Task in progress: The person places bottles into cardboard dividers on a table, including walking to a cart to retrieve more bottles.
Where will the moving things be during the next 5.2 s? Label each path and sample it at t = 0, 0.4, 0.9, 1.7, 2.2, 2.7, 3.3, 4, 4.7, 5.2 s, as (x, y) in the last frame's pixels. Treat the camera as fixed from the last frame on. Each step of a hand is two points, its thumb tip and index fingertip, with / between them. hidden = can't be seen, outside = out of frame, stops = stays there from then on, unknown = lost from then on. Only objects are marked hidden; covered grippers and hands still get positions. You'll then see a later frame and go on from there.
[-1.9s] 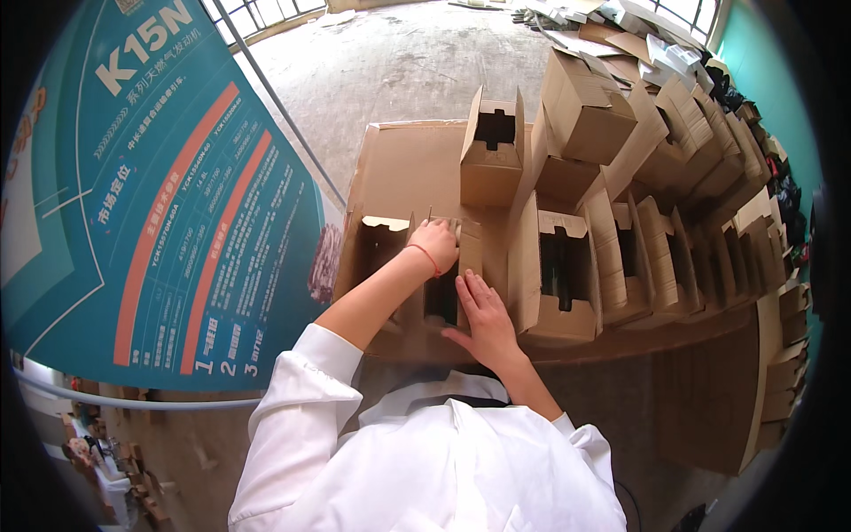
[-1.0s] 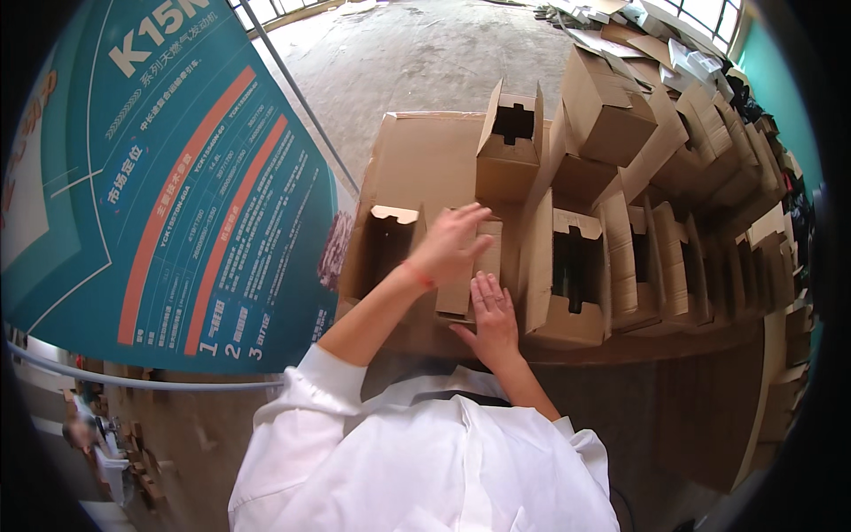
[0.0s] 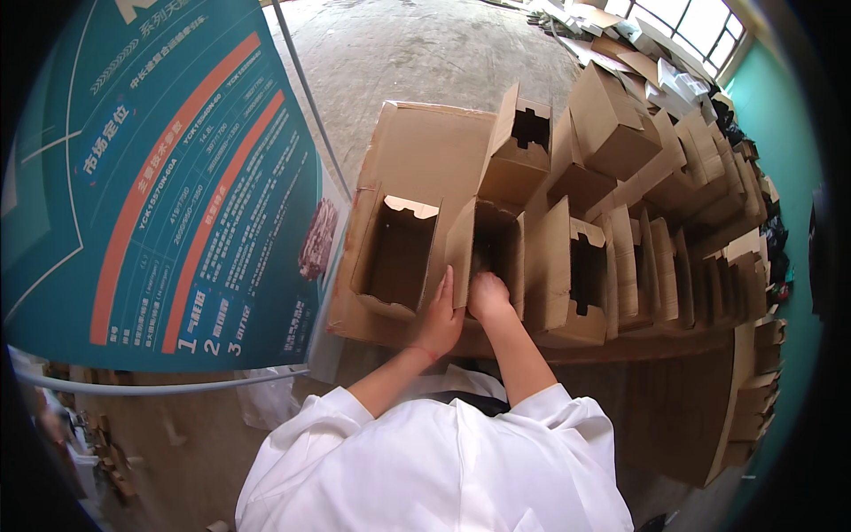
small cardboard box: (396, 257) (396, 257) (396, 257) (398, 228) (395, 243) (400, 245) (405, 246) (404, 246) (399, 238) (399, 238)
small cardboard box: (491, 259) (495, 258) (499, 266) (476, 234) (476, 234) (476, 234) (476, 234) (477, 242) (462, 260) (463, 256)
clear bottle with green cap: (484, 258) (490, 265) (500, 276) (396, 258) (405, 256) hidden hidden hidden hidden hidden
left hand: (461, 305)/(448, 266) (462, 305)/(452, 270) (465, 308)/(458, 277) (372, 270)/(362, 234) (363, 281)/(364, 244) (376, 283)/(360, 243) (400, 306)/(398, 260) (436, 306)/(414, 258) (426, 283)/(429, 245) (431, 284)/(434, 247)
right hand: (470, 298)/(477, 283) (462, 282)/(479, 264) (508, 242)/(490, 247) (381, 249)/(403, 221) (384, 247)/(412, 216) (388, 286)/(388, 265) (404, 282)/(406, 252) (458, 268)/(463, 270) (461, 331)/(459, 325) (582, 305)/(581, 309)

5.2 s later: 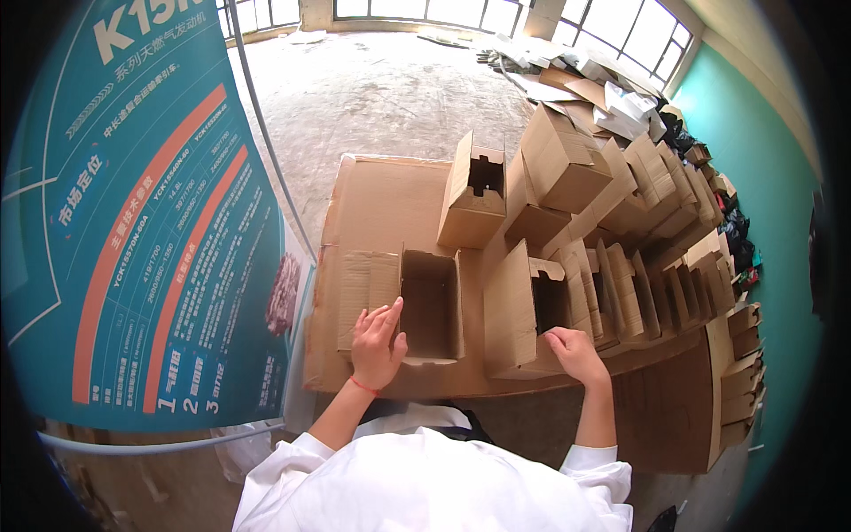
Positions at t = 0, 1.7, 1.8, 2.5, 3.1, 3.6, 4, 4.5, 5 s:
small cardboard box: (429, 306) (431, 309) (431, 308) (433, 303) (439, 302) (433, 300) (437, 298) (433, 299) (414, 298)
clear bottle with green cap: hidden (531, 314) (532, 313) (441, 321) (429, 301) (430, 302) (430, 302) hidden hidden
left hand: (401, 336)/(401, 300) (404, 333)/(403, 299) (405, 333)/(404, 299) (401, 335)/(402, 300) (410, 336)/(410, 303) (407, 334)/(406, 300) (420, 347)/(414, 304) (423, 351)/(424, 315) (422, 360)/(414, 318)
right hand: (548, 336)/(548, 340) (517, 338)/(520, 341) (521, 332)/(523, 332) (456, 327)/(441, 318) (427, 350)/(418, 299) (417, 344)/(424, 336) (442, 328)/(448, 280) (427, 290)/(434, 259) (424, 313)/(435, 285)

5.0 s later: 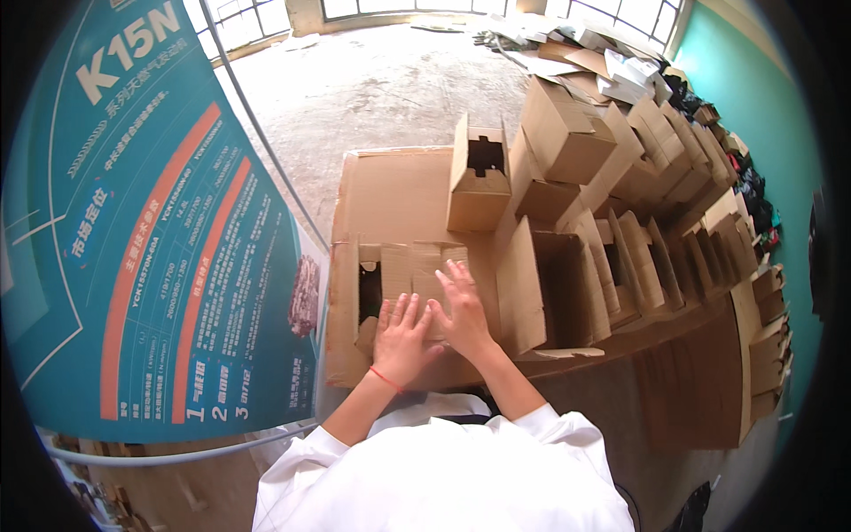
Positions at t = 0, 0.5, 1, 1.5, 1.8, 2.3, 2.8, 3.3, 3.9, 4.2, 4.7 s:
small cardboard box: (368, 295) (368, 295) (368, 295) (368, 295) (368, 295) (368, 295) (368, 295) (368, 295) (379, 296) (380, 293) (387, 295)
small cardboard box: (425, 286) (447, 290) (442, 288) (449, 289) stops
cardboard box: (556, 293) (549, 289) (519, 285) (529, 284) (533, 284) (527, 281) stops
clear bottle with green cap: hidden (532, 297) (532, 297) (532, 297) (532, 297) (507, 291) (517, 290) (498, 277) (374, 312) (386, 305) (386, 291)
left hand: (439, 348)/(428, 306) (485, 340)/(465, 293) (472, 311)/(470, 290) (473, 313)/(467, 292) (477, 313)/(472, 292) (483, 312)/(473, 292) (493, 314)/(477, 291) (403, 327)/(391, 300) (385, 353)/(383, 343) (389, 355)/(390, 351) (399, 369)/(396, 360)
right hand: (436, 301)/(445, 271) (507, 327)/(508, 309) (484, 346)/(488, 316) (608, 281)/(603, 276) (611, 269)/(609, 263) (500, 327)/(506, 319) (508, 303)/(507, 308) (537, 294)/(504, 297) (382, 291)/(372, 302) (375, 299)/(391, 305) (388, 336)/(388, 290)

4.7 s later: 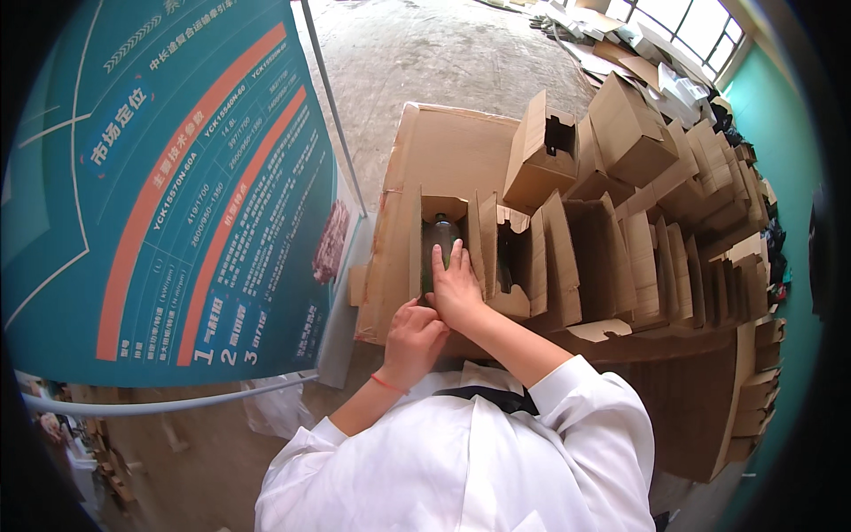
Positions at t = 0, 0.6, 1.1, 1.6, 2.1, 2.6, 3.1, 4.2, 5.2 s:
cardboard box: (592, 266) (592, 266) (592, 266) (592, 266) (604, 267) (611, 286) (611, 297) (601, 295) (607, 300)
cardboard box: (644, 270) (644, 270) (644, 270) (644, 270) (641, 271) (636, 272) (629, 273) (665, 272) (665, 272)
left hand: (447, 332)/(447, 323) (441, 294)/(435, 254) (453, 299)/(449, 262) (548, 340)/(555, 293) (566, 301)/(562, 272) (569, 329)/(565, 305) (571, 340)/(572, 311) (555, 356)/(565, 313) (579, 362)/(563, 311)
right hand: (431, 297)/(441, 248) (459, 285)/(461, 247) (453, 288)/(450, 259) (640, 284)/(642, 266) (640, 290)/(634, 289) (623, 313)/(624, 320) (597, 301)/(601, 303) (613, 328)/(591, 318) (596, 362)/(600, 331)

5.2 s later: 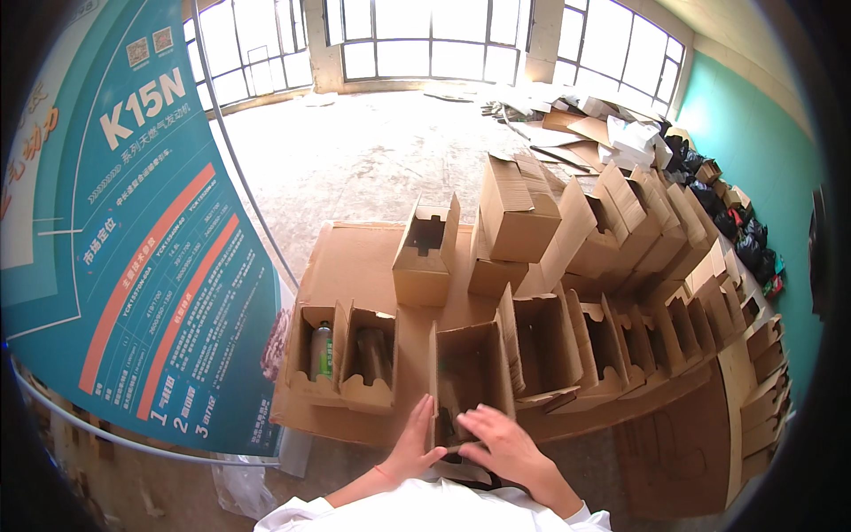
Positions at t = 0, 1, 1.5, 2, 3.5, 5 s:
cardboard box: (472, 386) (462, 383) (453, 375) (425, 361) stops
cardboard box: (543, 346) (543, 346) (543, 346) (543, 346) (499, 351) (508, 349)
left hand: (450, 446)/(429, 399) (464, 447)/(461, 405) (448, 439)/(445, 404) (456, 413)/(454, 374) (454, 380)/(454, 361) (442, 376)/(441, 388)
right hand: (468, 446)/(468, 416) (472, 367)/(474, 346) (459, 395)/(486, 358) (456, 372)/(470, 344) (581, 381)/(585, 380) (522, 379)/(536, 343)

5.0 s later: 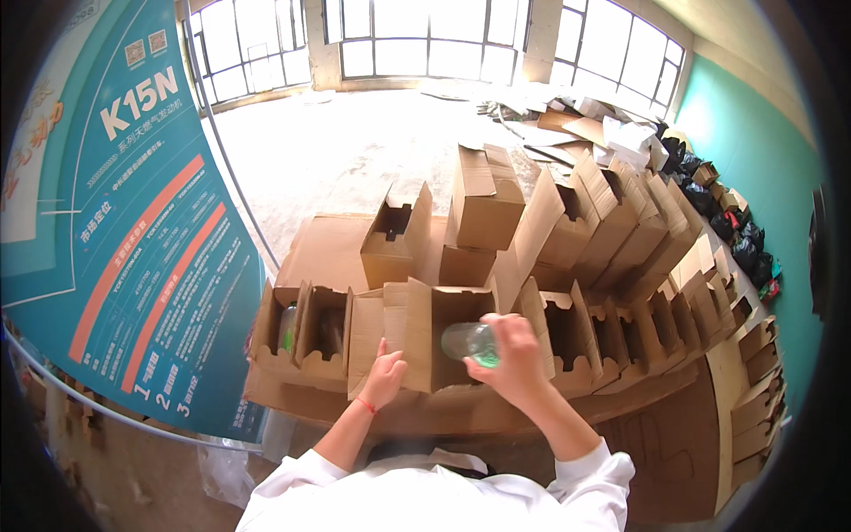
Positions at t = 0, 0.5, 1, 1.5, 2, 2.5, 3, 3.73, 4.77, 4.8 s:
cardboard box: (465, 332) (457, 337) (462, 334) (458, 334) (451, 337) (450, 335) stops
cardboard box: (561, 339) (561, 339) (561, 339) (561, 339) (561, 339) (557, 336) (521, 320) (523, 335) stops
small cardboard box: (609, 343) (609, 343) (609, 343) (609, 343) (609, 343) (609, 343) (609, 343) (587, 345) stops
clear bottle with green cap: (472, 343) (447, 354) (446, 348) hidden hidden hidden hidden hidden hidden hidden
left hand: (402, 358)/(401, 370) (400, 360)/(412, 359) (413, 362)/(418, 345) (450, 403)/(456, 370) (455, 399)/(458, 359) (462, 398)/(469, 360) (491, 381)/(490, 343) (479, 370)/(477, 352) stops
right hand: (474, 361)/(485, 323) (455, 364)/(445, 353) (452, 372)/(457, 332) (454, 365)/(468, 341) (467, 364)/(484, 337) (536, 361)/(545, 353) (503, 349)/(502, 347) (589, 348)/(591, 336) (584, 346)/(594, 326) (586, 346)/(597, 323)

